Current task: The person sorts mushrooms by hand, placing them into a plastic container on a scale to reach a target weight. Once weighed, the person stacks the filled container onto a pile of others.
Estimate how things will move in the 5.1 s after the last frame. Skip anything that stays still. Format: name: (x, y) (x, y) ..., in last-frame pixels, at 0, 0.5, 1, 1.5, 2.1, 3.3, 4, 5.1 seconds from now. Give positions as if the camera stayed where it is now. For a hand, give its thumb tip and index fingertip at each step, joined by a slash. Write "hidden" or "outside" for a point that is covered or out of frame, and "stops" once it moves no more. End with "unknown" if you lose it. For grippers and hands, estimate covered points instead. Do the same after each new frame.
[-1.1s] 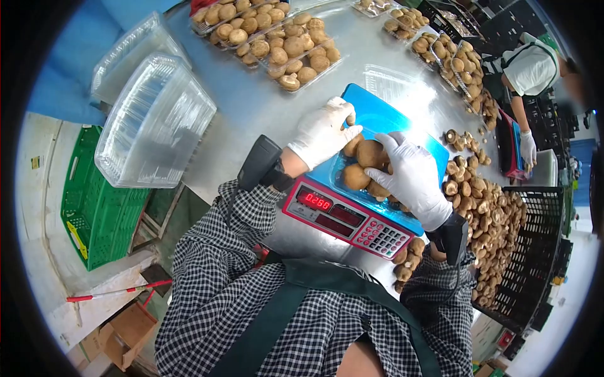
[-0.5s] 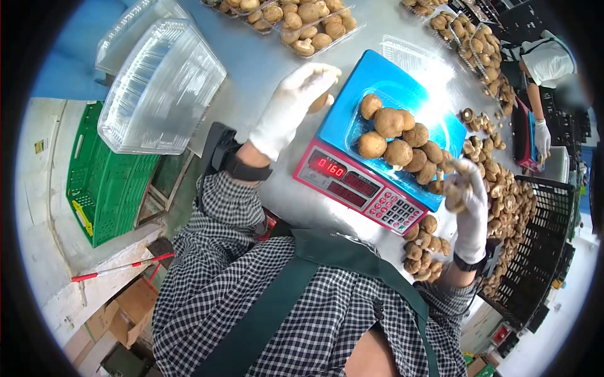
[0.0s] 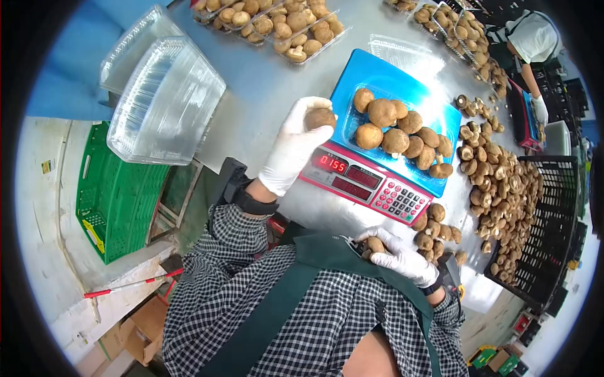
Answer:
clear plastic container of mushrooms: (399, 137) (399, 137) (399, 137) (399, 137) (399, 137) (399, 137) (399, 132) (344, 33)
round brown mushroom: (320, 120) (363, 117) (362, 118) (370, 122) (372, 122) (366, 121) (366, 121) (293, 34)
large brown mushroom: (381, 112) (381, 112) (381, 112) (381, 112) (381, 112) (381, 112) (381, 112) (316, 21)
small dark brown mushroom: (374, 247) (375, 244) (407, 218) (462, 163) (463, 152) (458, 203) hidden hidden
left hand: (328, 129)/(330, 104) (366, 127)/(370, 100) (367, 129)/(368, 100) (376, 128)/(383, 101) (377, 131)/(384, 102) (335, 107)/(338, 100) (341, 116)/(340, 115) (286, 48)/(284, 47)
right hand: (370, 256)/(361, 239) (368, 256)/(362, 237) (406, 227)/(398, 213) (454, 155)/(453, 157) (452, 146)/(455, 144) (461, 199)/(453, 193) (442, 175)/(437, 176) (410, 54)/(408, 61)

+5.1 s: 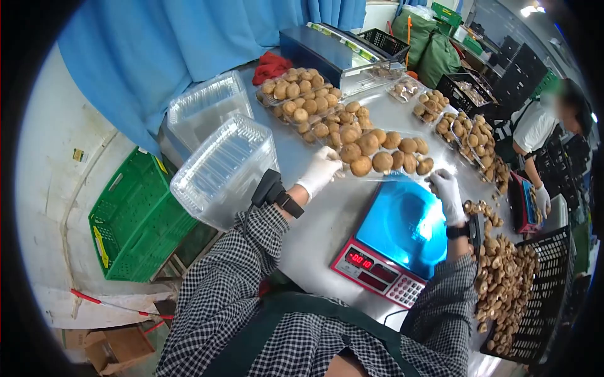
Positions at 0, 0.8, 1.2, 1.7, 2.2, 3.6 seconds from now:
clear plastic container of mushrooms: (385, 155) (329, 104) (326, 107) stops
round brown mushroom: (350, 153) (310, 114) (307, 114) (305, 111) hidden hidden
large brown mushroom: (367, 143) (318, 102) (313, 102) (312, 99) hidden hidden
empty clear plastic container: (225, 170) (225, 170) (225, 170) (225, 170) (225, 170) (236, 175)
left hand: (342, 163)/(341, 161) (309, 125)/(306, 123) (304, 122)/(303, 121) (304, 123)/(298, 123) (324, 133)/(326, 131) (239, 160)/(231, 167)
right hand: (431, 175)/(428, 180) (373, 98)/(371, 101) (366, 97)/(365, 100) (370, 97)/(372, 102) (415, 141)/(410, 148) (458, 294)/(448, 294)

